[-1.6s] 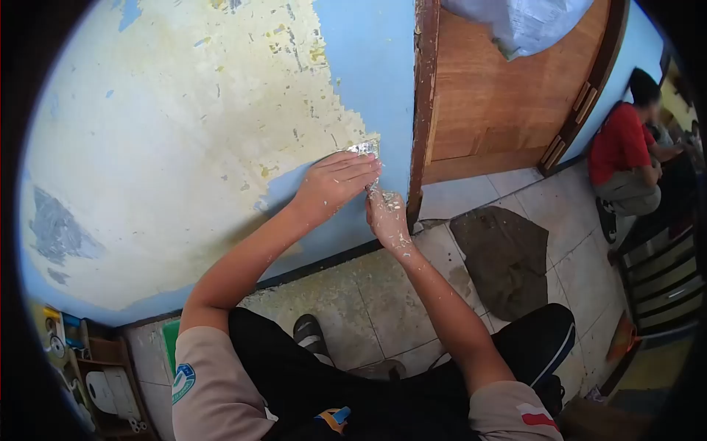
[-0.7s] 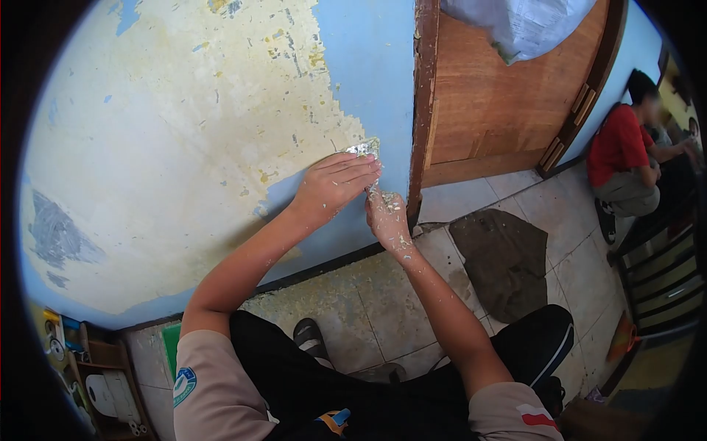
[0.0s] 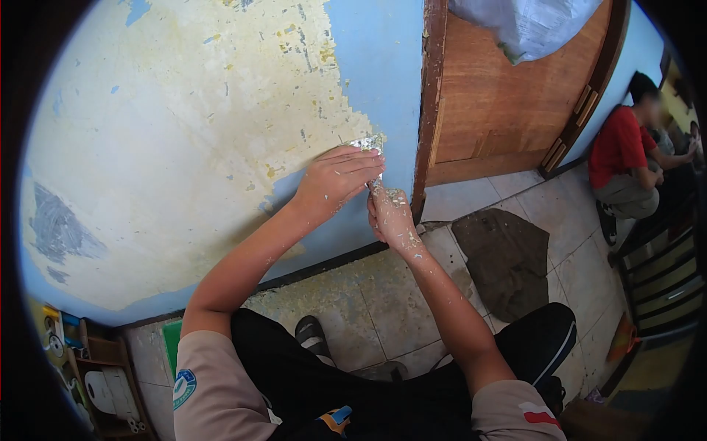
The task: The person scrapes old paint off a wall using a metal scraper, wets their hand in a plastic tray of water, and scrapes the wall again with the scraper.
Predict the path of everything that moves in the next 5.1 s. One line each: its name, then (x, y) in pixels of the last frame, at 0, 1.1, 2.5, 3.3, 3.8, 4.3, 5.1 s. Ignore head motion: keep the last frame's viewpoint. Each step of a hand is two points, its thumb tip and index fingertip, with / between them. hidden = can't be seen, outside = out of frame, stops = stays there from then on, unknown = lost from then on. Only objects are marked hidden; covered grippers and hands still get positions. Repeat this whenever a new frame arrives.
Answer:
metal paint scraper: (372, 169) (367, 169) (367, 156) (368, 155) (366, 146) (364, 140) (367, 153)
left hand: (362, 184)/(380, 167) (360, 184)/(377, 169) (360, 169)/(377, 153) (359, 169)/(379, 151) (357, 158)/(377, 142) (354, 154)/(375, 136) (363, 162)/(378, 151)
right hand: (374, 176)/(375, 210) (367, 181)/(366, 208) (367, 163)/(368, 200) (370, 160)/(372, 199) (367, 150)/(370, 189) (369, 150)/(368, 185) (371, 162)/(374, 203)

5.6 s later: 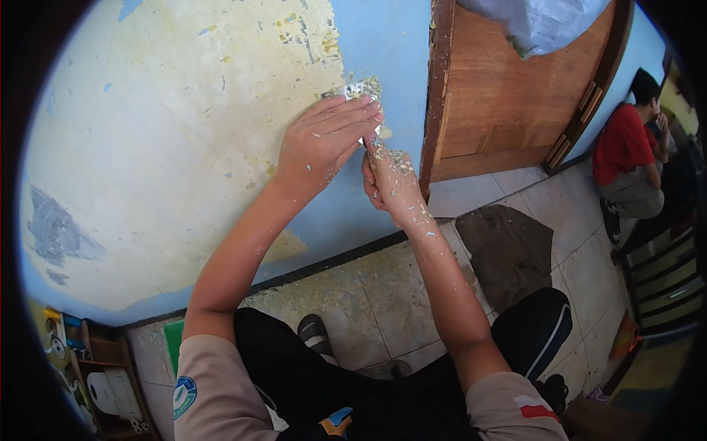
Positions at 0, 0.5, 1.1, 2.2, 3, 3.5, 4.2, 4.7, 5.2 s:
metal paint scraper: (366, 127) (304, 234) (311, 296) (306, 307) (310, 305) (295, 292) (261, 301) (252, 292) (258, 307)
dark and orange sponge: hidden hidden (207, 362) (215, 360) (192, 360) (198, 332) (240, 287) (248, 298) (226, 300)
left hand: (361, 136)/(377, 121) (245, 317)/(260, 303) (221, 366)/(217, 364) (208, 352)/(212, 352) (178, 355)/(181, 356) (183, 319)/(187, 322) (242, 280)/(240, 283) (232, 287)/(244, 277) (210, 298)/(216, 288)
right hand: (370, 134)/(375, 178) (316, 243)/(342, 245) (310, 300)/(331, 294) (310, 309)/(333, 311) (312, 307)/(333, 309) (301, 301)/(313, 301) (274, 317)/(281, 312) (262, 297)/(268, 309) (266, 305)/(280, 317)

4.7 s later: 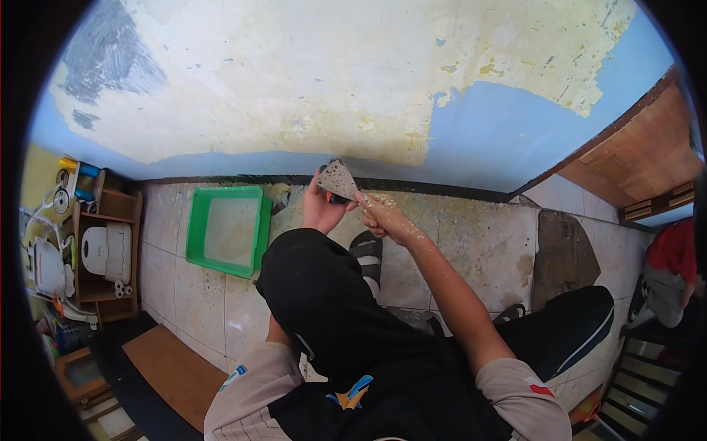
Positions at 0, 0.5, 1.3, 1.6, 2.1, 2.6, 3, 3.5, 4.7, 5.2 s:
metal paint scraper: (345, 186) (344, 206) (422, 186) (543, 124) (592, 127) (589, 124) (588, 117) (603, 110) (590, 112) (592, 111)
dark and orange sponge: (330, 190) (303, 183) (244, 238) hidden hidden hidden hidden hidden hidden hidden
left hand: (314, 171)/(334, 165) (280, 174)/(294, 166) (240, 215)/(234, 216) (304, 121)/(301, 106) (584, 136)/(609, 139) (580, 124)/(602, 126) (578, 118)/(599, 119) (592, 106)/(615, 108) (580, 108)/(599, 109) (578, 105)/(602, 107)
right hand: (357, 196)/(354, 212) (357, 208)/(363, 226) (433, 196)/(428, 215) (541, 147)/(523, 170) (586, 139)/(569, 167) (587, 136)/(570, 166) (584, 129)/(566, 159) (600, 120)/(582, 154) (590, 118)/(569, 155) (593, 118)/(574, 157)

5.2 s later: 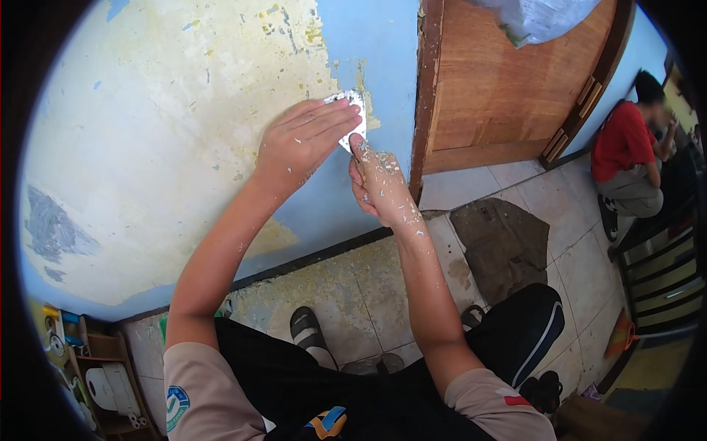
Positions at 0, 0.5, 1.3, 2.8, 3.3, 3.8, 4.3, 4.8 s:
metal paint scraper: (352, 127) (352, 131) (352, 118) (349, 103) (348, 118) (345, 135) (344, 127) (340, 101)
left hand: (336, 133)/(356, 116) (338, 136)/(360, 118) (340, 122)/(358, 106) (338, 110)/(358, 90) (333, 121)/(353, 100) (336, 138)/(351, 123) (335, 127)/(348, 113) (331, 106)/(349, 88)
right hand: (357, 132)/(363, 178) (356, 136)/(361, 181) (357, 124)/(363, 174) (357, 106)/(365, 160) (354, 117)/(362, 169) (353, 137)/(359, 184) (353, 127)/(359, 179) (350, 103)/(355, 158)

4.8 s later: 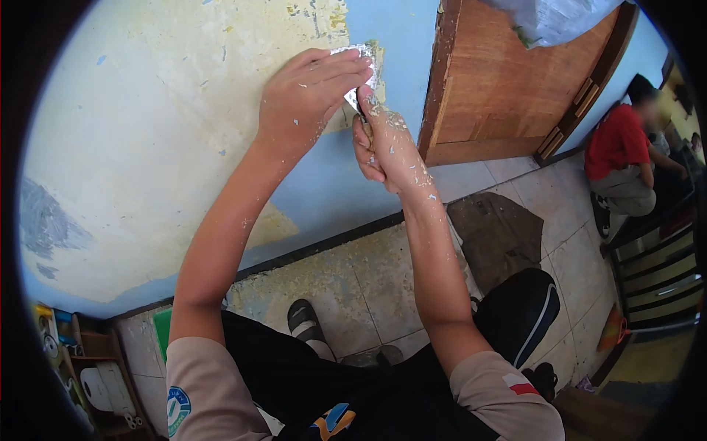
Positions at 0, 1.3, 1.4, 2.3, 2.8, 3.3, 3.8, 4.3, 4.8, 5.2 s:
metal paint scraper: (359, 88) (356, 123) (356, 116) (357, 126) (350, 110) (347, 114) (349, 119) (346, 111) (339, 119) (345, 125)
left hand: (349, 93)/(370, 76) (344, 121)/(363, 109) (345, 115)/(364, 102) (346, 126)/(358, 112) (341, 108)/(356, 96) (341, 112)/(356, 101) (340, 117)/(353, 105) (336, 109)/(355, 96) (335, 113)/(348, 106) (337, 122)/(347, 112)
right hand: (370, 90)/(371, 145) (362, 121)/(371, 171) (362, 113)/(372, 165) (360, 123)/(370, 172) (358, 102)/(363, 157) (357, 112)/(361, 161) (356, 117)/(363, 169) (356, 107)/(360, 160) (347, 118)/(354, 169) (351, 122)/(354, 172)

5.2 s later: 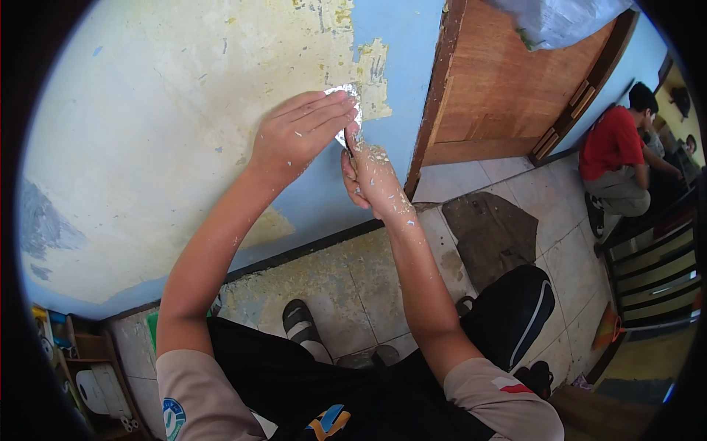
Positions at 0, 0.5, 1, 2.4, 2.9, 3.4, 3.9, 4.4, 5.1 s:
metal paint scraper: (347, 122) (346, 126) (342, 111) (346, 113) (343, 94) (346, 95) (349, 104) (366, 87) (362, 94)
left hand: (339, 120)/(349, 110) (335, 123)/(349, 113) (330, 116)/(349, 99) (341, 84)/(349, 109) (338, 67)/(344, 96) (344, 68)/(348, 94) (349, 78)/(353, 104) (362, 64)/(367, 91) (357, 70)/(362, 101)
right hand: (353, 120)/(354, 171) (356, 126)/(354, 176) (356, 123)/(348, 164) (352, 128)/(355, 168) (346, 110)/(345, 153) (350, 108)/(345, 153) (357, 120)/(350, 154) (375, 98)/(372, 141) (374, 111)/(355, 130)

